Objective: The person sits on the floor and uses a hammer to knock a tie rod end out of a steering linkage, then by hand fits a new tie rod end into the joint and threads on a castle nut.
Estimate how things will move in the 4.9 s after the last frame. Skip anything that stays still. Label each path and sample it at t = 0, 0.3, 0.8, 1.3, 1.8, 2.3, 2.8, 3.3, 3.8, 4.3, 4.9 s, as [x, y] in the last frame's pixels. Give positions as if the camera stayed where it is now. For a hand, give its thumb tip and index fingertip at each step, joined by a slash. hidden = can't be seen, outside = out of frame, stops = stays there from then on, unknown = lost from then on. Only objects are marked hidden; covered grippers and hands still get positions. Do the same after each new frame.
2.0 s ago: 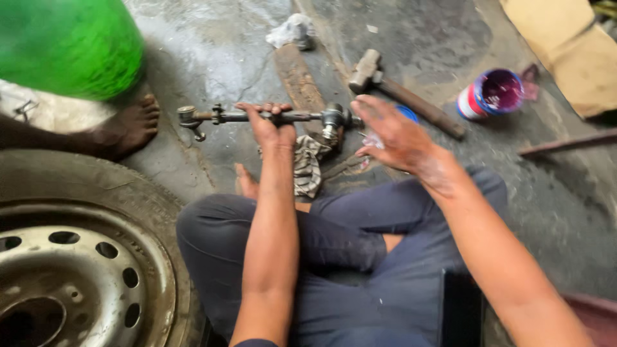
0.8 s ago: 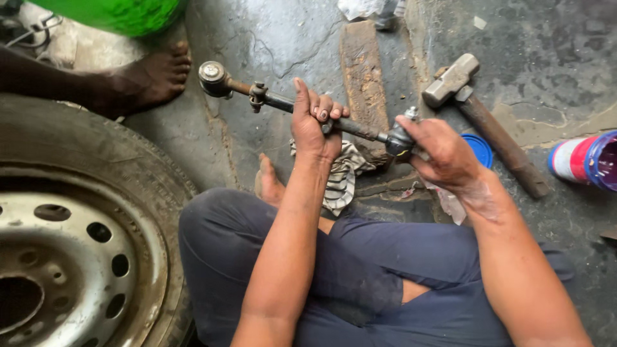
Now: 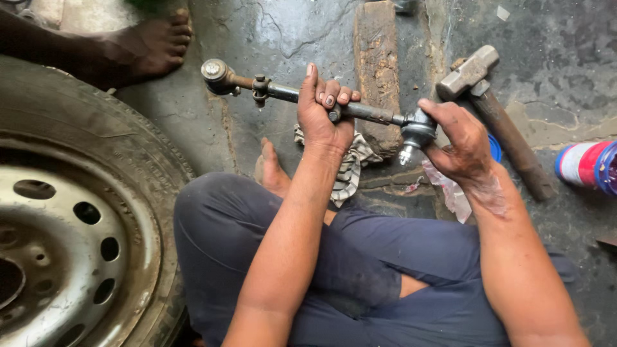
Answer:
shiny new tie rod end: [416, 131] [417, 127] [419, 133] [412, 130] [413, 126] [408, 136] [408, 130] [409, 122] [405, 135] [404, 124] [402, 120]
right hand: [423, 136]/[423, 104] [441, 127]/[408, 141] [413, 154]/[413, 121] [411, 148]/[420, 105] [419, 119]/[411, 135] [421, 146]/[398, 138] [406, 137]/[410, 113] [429, 132]/[429, 97] [415, 116]/[418, 142] [394, 146]/[390, 114] [417, 146]/[422, 88]

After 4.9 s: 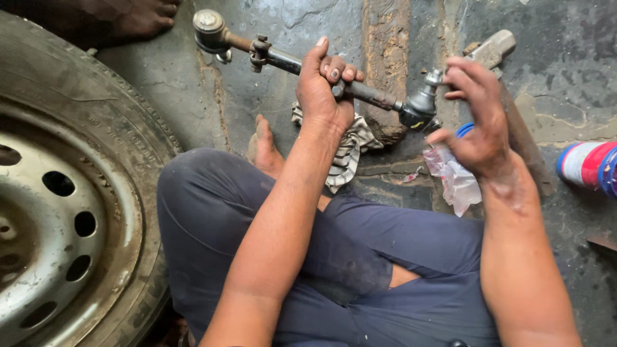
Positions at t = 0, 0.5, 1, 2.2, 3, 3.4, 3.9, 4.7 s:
shiny new tie rod end: [419, 108] [415, 120] [416, 116] [420, 117] stops
right hand: [433, 138]/[446, 75] [434, 113]/[413, 130] [423, 122]/[416, 95] [430, 127]/[414, 123] [459, 112]/[413, 120] [420, 126]/[430, 91] [456, 127]/[431, 110] [454, 110]/[426, 127]

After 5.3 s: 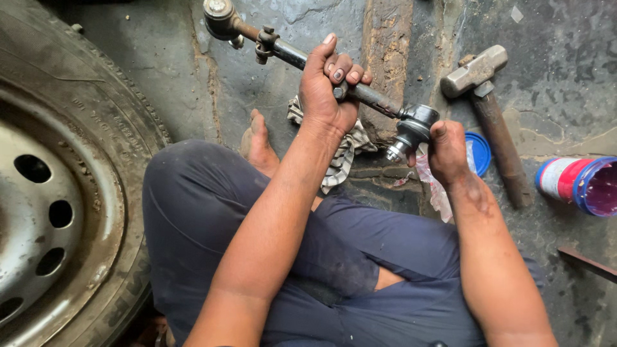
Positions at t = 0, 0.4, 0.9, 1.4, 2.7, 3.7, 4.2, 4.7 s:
steel steering linkage rod with clamps: [310, 65] [308, 68] [311, 64] [312, 68] [317, 63] [338, 57] [344, 53] [398, 55]
shiny new tie rod end: [414, 127] [410, 128] [417, 121] [418, 130] [409, 130] [394, 154] [399, 147] [409, 129]
left hand: [327, 37]/[325, 70] [328, 40]/[325, 70] [333, 38]/[329, 71] [329, 38]/[326, 73] [334, 37]/[338, 71] [360, 33]/[351, 66] [347, 31]/[360, 56] [423, 59]/[433, 44]
right hand: [440, 125]/[405, 132] [403, 145]/[413, 106] [441, 135]/[446, 91] [441, 127]/[417, 130] [395, 151]/[412, 114] [377, 176]/[398, 141] [385, 169]/[404, 133] [399, 147]/[418, 123]

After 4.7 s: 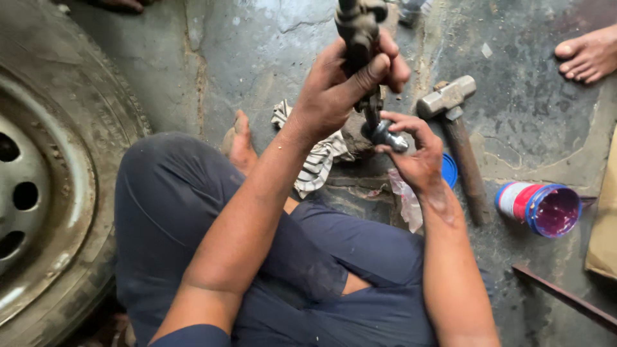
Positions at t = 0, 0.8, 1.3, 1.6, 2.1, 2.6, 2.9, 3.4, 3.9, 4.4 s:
steel steering linkage rod with clamps: [362, 58] [416, 68] [414, 78] [420, 85] [403, 64] [429, 88] [433, 107] [430, 94] [430, 93] [427, 98]
shiny new tie rod end: [384, 134] [393, 137] [394, 131] [391, 136] [393, 126] hidden hidden hidden hidden hidden
worn dark tie rod end: [386, 130] [386, 130] [390, 144] [439, 153] [511, 176] [436, 164] [431, 169] [438, 158] [455, 175] [407, 152]
left hand: [384, 62]/[394, 51] [429, 95]/[429, 65] [419, 85]/[444, 66] [411, 102]/[432, 70] [391, 85]/[416, 62] [447, 114]/[435, 88] [448, 129]/[448, 95] [443, 115]/[441, 85] [442, 113]/[438, 85] [435, 119]/[432, 89]
right hand: [374, 150]/[392, 128] [411, 150]/[427, 122] [387, 159]/[393, 130] [436, 171]/[458, 137] [543, 215]/[534, 152] [445, 178]/[447, 163] [423, 161]/[431, 165] [445, 168]/[454, 163] [440, 154]/[448, 151] [421, 165]/[426, 154]

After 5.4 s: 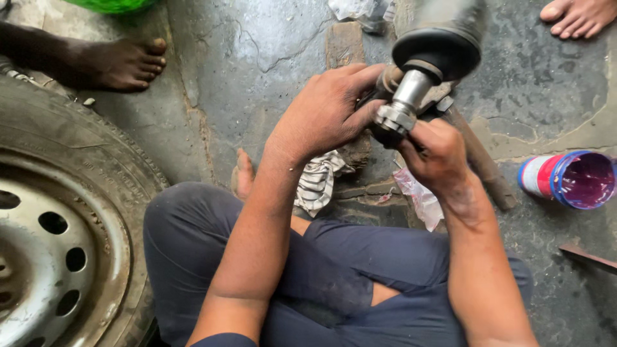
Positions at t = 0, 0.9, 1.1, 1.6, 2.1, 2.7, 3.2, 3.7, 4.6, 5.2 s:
steel steering linkage rod with clamps: [382, 85] [375, 86] [378, 84] [379, 88] [372, 80] [366, 79] [366, 72] [370, 77] stops
worn dark tie rod end: [390, 135] [454, 154] [391, 137] [445, 156] [382, 133] [378, 130] [428, 140] [375, 132] [436, 149] [413, 134]
left hand: [380, 104]/[388, 69] [369, 105]/[381, 72] [375, 105]/[374, 82] [376, 111]/[380, 83] [370, 103]/[379, 62] [369, 102]/[377, 76] [365, 101]/[359, 85] [370, 105]/[361, 92] [365, 103]/[354, 96] [361, 106]/[347, 99]
right hand: [399, 139]/[404, 129] [392, 148]/[399, 140] [393, 144]/[402, 134] [393, 145]/[397, 139] [390, 139]/[397, 134] [397, 135]/[396, 122] [406, 141]/[408, 136] [388, 142]/[396, 136] [386, 145]/[389, 136] [398, 143]/[402, 138]

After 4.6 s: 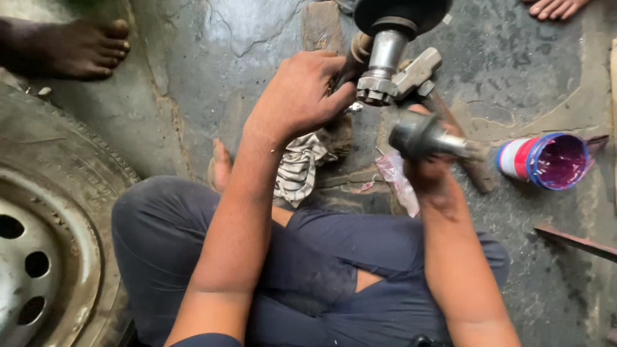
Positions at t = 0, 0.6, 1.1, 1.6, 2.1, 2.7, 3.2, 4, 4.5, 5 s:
steel steering linkage rod with clamps: [355, 60] [353, 60] [350, 53] [349, 57] [354, 62] [275, 52] [265, 61] [269, 62] [274, 72] [280, 61]
shiny new tie rod end: [353, 107] hidden hidden [352, 106] [350, 106] [346, 107] [378, 133] [378, 124] [370, 163] [373, 115]
worn dark tie rod end: [420, 136] [398, 120] [360, 112] [403, 124] [358, 120] [370, 155] [373, 157] [368, 155] stops
left hand: [350, 88]/[338, 80] [346, 91]/[331, 84] [355, 83]/[340, 77] [346, 88]/[333, 86] [357, 90]/[341, 85] [290, 36]/[301, 50] [219, 10]/[255, 61] [226, 22]/[263, 51] [230, 27]/[268, 68] [270, 33]/[284, 48]
right hand: [371, 132]/[373, 123] [383, 130]/[386, 125] [375, 125]/[378, 117] [387, 129]/[388, 126] [371, 130]/[375, 127] [384, 161]/[395, 154] [388, 155]/[389, 140] [386, 152]/[384, 136] [399, 151]/[386, 134] [384, 168]/[375, 139]

